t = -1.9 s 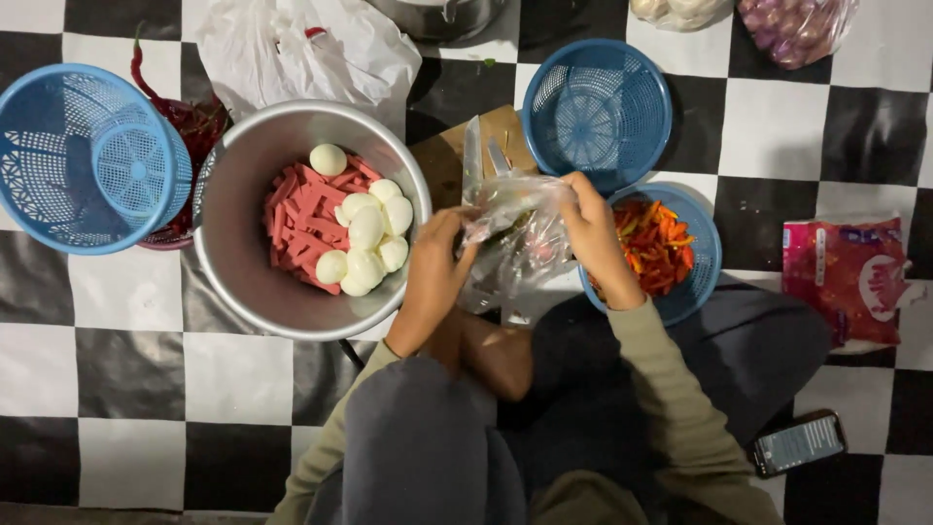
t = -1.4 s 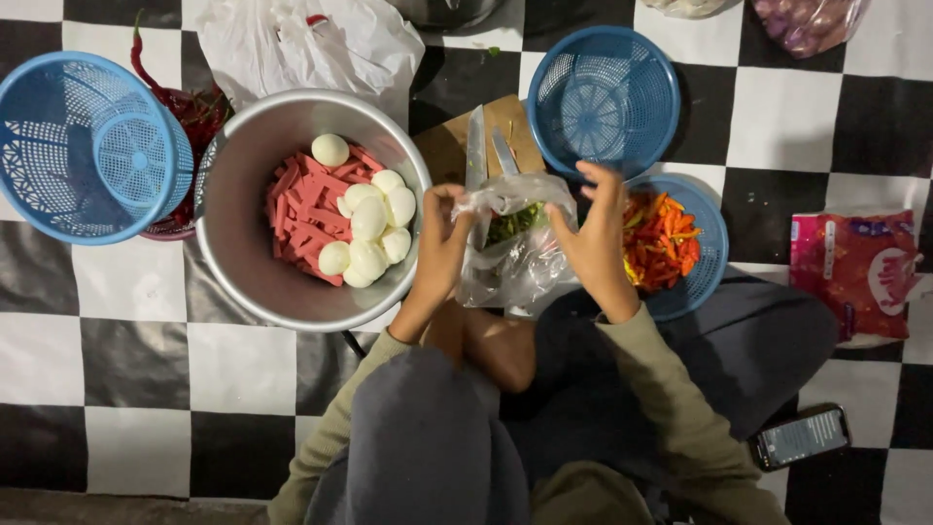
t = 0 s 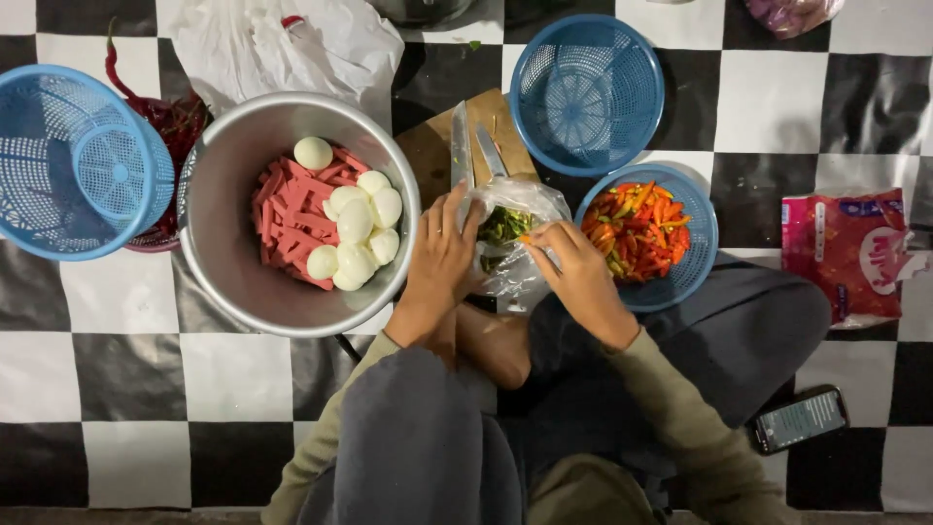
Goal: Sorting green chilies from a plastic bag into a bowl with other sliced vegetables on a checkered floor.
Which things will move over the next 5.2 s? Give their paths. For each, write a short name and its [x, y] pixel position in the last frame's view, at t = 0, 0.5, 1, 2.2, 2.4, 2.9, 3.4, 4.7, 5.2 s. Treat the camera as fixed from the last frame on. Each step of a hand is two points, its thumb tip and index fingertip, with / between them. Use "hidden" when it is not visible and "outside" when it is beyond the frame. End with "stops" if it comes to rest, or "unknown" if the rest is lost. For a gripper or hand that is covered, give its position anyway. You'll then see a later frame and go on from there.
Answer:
small yellow chili: hidden hidden hidden [522, 275] [529, 286] [530, 309] hidden hidden hidden
left hand: [485, 222]/[484, 197] [522, 287]/[516, 291] [490, 258]/[486, 207] [513, 262]/[501, 255] [520, 289]/[512, 276] [521, 309]/[511, 309] [510, 305]/[510, 303] [464, 256]/[456, 220] [457, 203]/[466, 182]
right hand: [523, 244]/[535, 246] [546, 286]/[552, 287] [651, 242]/[659, 232] [528, 280]/[529, 281] [538, 290]/[539, 289] [522, 316]/[530, 303] [617, 254]/[622, 239] [502, 282]/[513, 225] [507, 258]/[526, 206]

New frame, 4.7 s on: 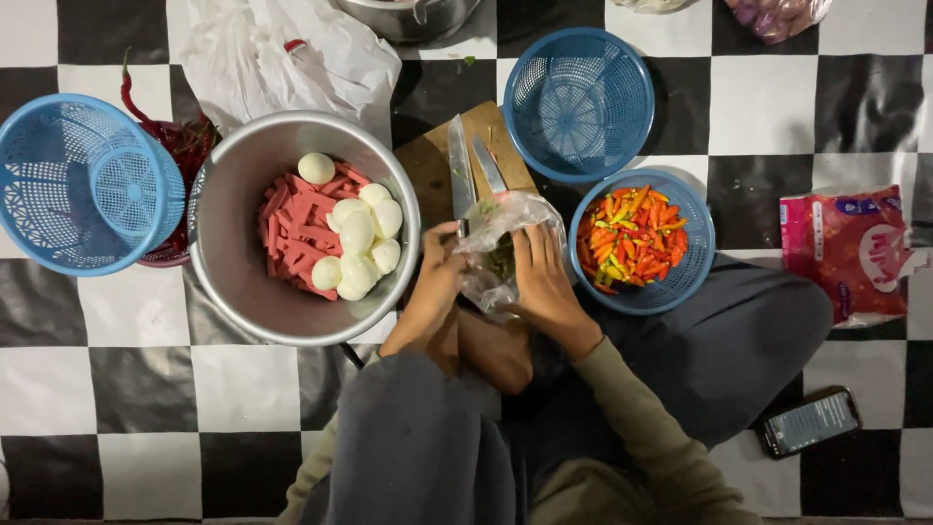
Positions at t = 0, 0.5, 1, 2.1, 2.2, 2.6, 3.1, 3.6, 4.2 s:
clear plastic bag of chilies and green stems: [503, 251] [501, 233] [490, 225] [495, 224] [496, 223] [495, 227] stops
plump red chili: hidden hidden hidden [488, 227] [495, 232] [496, 248] [508, 265] [524, 298] hidden
left hand: [462, 259]/[454, 224] [452, 207]/[461, 187] [457, 213]/[458, 194] [465, 221]/[464, 209] [468, 228]/[465, 208] [490, 255]/[476, 248] [496, 273]/[489, 270] [508, 300]/[503, 299] [458, 261]/[457, 251]
right hand: [501, 283]/[509, 227] [504, 260]/[520, 208] [495, 225]/[503, 184] [493, 233]/[503, 230] [500, 238]/[512, 234] [503, 246]/[512, 236] [508, 267]/[502, 256] [539, 287]/[523, 284] [509, 246]/[506, 221]

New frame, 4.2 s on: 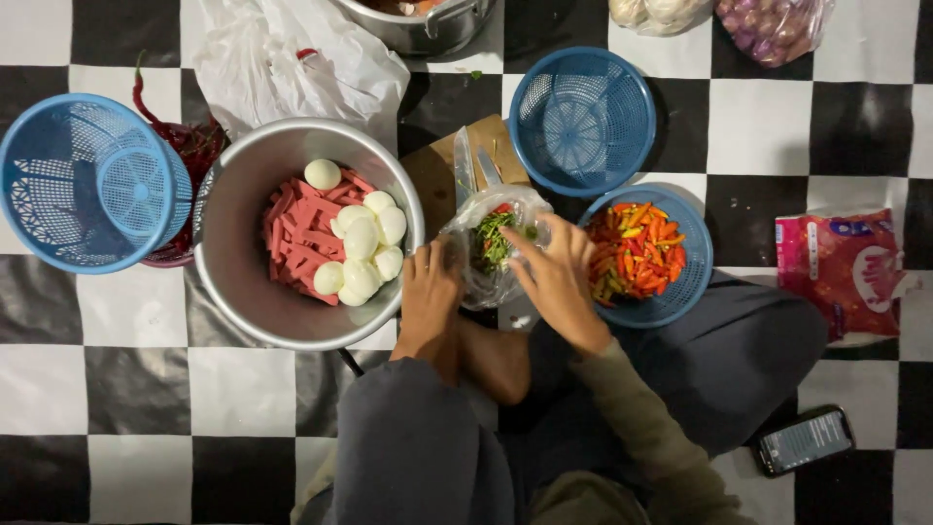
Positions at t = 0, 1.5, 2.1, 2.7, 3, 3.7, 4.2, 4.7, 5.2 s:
slender red-orange chili: hidden hidden hidden [527, 281] [527, 258] [513, 240] [525, 219] [511, 260] [527, 227]
left hand: [461, 270]/[461, 261] [462, 276]/[460, 254] [518, 266]/[485, 191] [485, 307]/[487, 268] [485, 316]/[484, 300] [488, 230]/[482, 188] [485, 209]/[490, 197] [485, 198]/[486, 197] [484, 209]/[470, 178]
right hand: [514, 258]/[511, 233] [512, 247]/[519, 247] [524, 292]/[522, 274] [540, 287]/[554, 292] [544, 264]/[553, 267] [530, 245]/[538, 248] [543, 230]/[551, 232] [535, 262]/[540, 262] [539, 240]/[550, 251]

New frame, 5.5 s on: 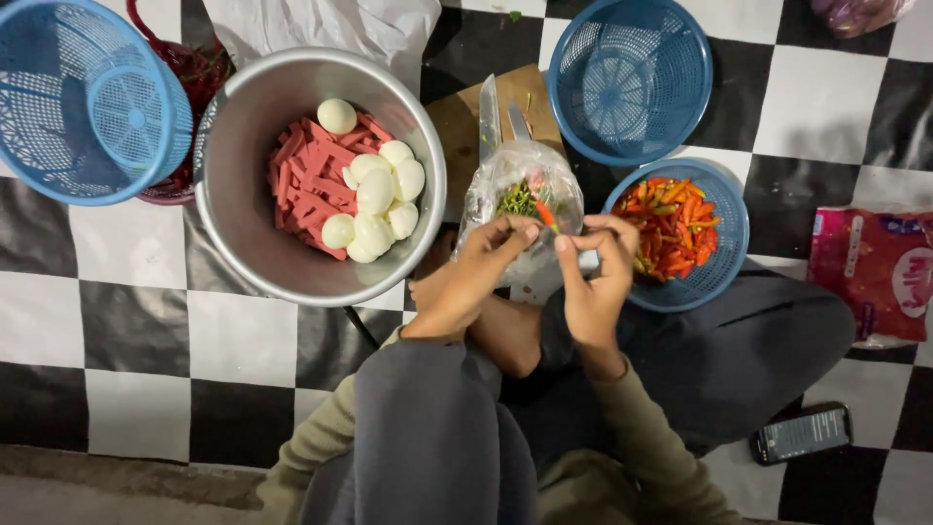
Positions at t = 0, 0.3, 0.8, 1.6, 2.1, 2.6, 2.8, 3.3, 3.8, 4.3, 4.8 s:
clear plastic bag of chilies and green stems: [522, 204] [522, 204] [522, 204] [512, 226] [516, 216] stops
slender red-orange chili: [547, 214] [537, 229] [580, 295] hidden hidden hidden hidden hidden hidden hidden hidden
yellow-green chili: hidden hidden hidden hidden [537, 199] [550, 272] [552, 275] [565, 281] hidden hidden hidden
left hand: [539, 231]/[541, 225] [543, 244]/[541, 243] [554, 301]/[557, 295] [488, 251]/[481, 226] [487, 258]/[477, 233] [524, 289]/[521, 282] [534, 279]/[531, 293] [524, 278]/[532, 293] [497, 247]/[483, 212] stops
right hand: [558, 237]/[568, 248] [542, 254]/[558, 230] [598, 281]/[585, 283] [511, 196]/[515, 194] [546, 191]/[559, 195] [554, 273]/[569, 273] [556, 279]/[567, 276] [583, 268]/[569, 266] [529, 201]/[519, 191] [549, 211]/[539, 218] [535, 194]/[536, 202]

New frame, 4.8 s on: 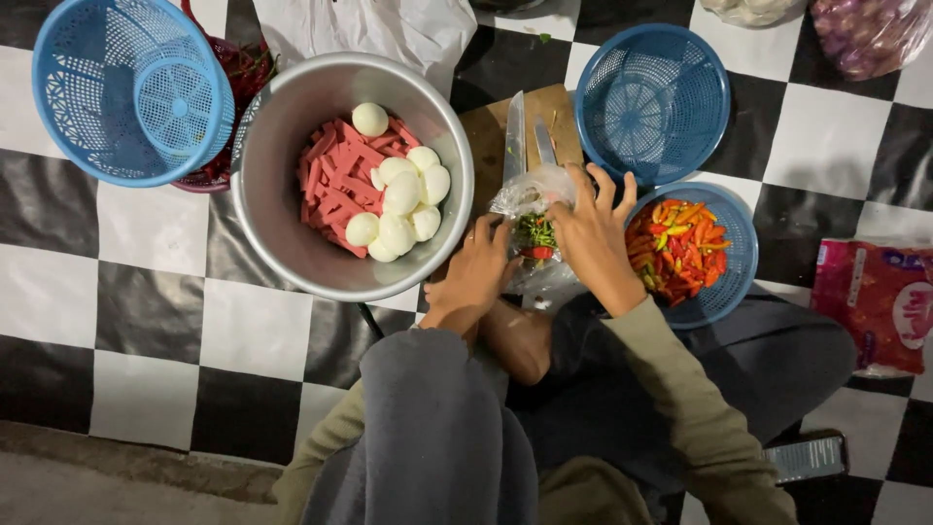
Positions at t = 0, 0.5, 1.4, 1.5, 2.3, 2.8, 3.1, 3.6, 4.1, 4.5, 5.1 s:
clear plastic bag of chilies and green stems: [535, 233] [537, 242] [537, 246] [540, 239] [543, 251] [554, 255] [540, 249] [585, 228] [305, 223] [211, 254] [211, 254]
small red chili: hidden hidden hidden [553, 235] [613, 349] hidden hidden hidden hidden hidden hidden
left hand: [516, 266]/[506, 227] [512, 267]/[492, 217] [519, 290]/[494, 220] [526, 286]/[502, 222] [609, 344]/[599, 356] [536, 215]/[558, 191] [505, 240]/[540, 219] [550, 261]/[550, 219] [257, 325]/[151, 305] [185, 292]/[105, 292] [445, 272]/[395, 220]
right hand: [555, 212]/[557, 220] [565, 237]/[570, 232] [556, 242]/[573, 236] [557, 244]/[579, 243] [621, 336]/[610, 341] [720, 301]/[745, 279] [691, 310]/[722, 292] [592, 357]/[593, 335] [602, 354]/[598, 337] [599, 351]/[594, 335] [824, 93]/[815, 107]

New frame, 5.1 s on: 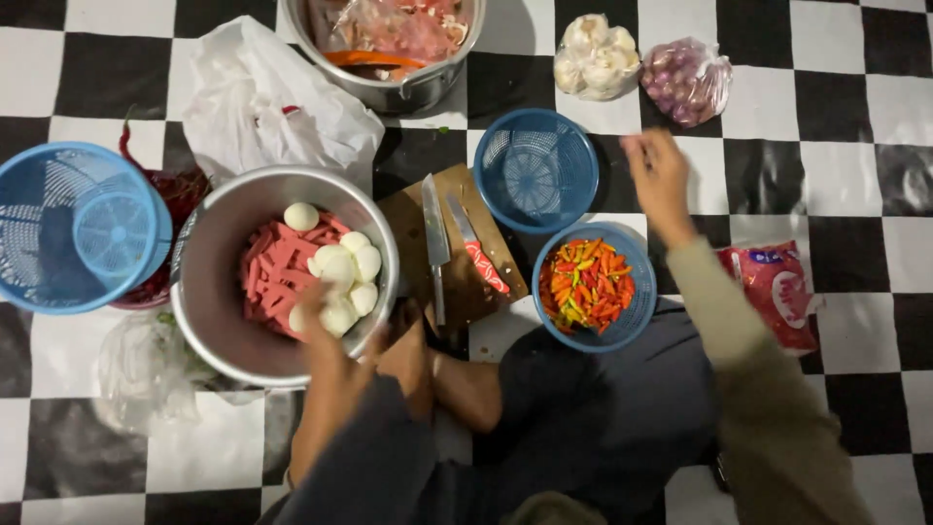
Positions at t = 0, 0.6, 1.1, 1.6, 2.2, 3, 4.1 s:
blue basket of red and orange chilies: [593, 287] [593, 287] [593, 287] [593, 287] [593, 287] [583, 294] [532, 52]
plastic bag of garlic: [596, 58] [580, 36] [570, 41] [609, 62] [514, 260] [465, 418] [431, 397]
left hand: [365, 331]/[311, 293] [395, 359]/[401, 334] [391, 352]/[397, 327] [399, 350]/[408, 327] [519, 357]/[516, 299] [489, 422]/[512, 412] [491, 442]/[496, 464]
right hand: [630, 141]/[629, 151] [585, 55]/[604, 35] [598, 57]/[596, 54] outside [575, 343]/[585, 346] [570, 346]/[543, 343] [564, 87]/[556, 99]

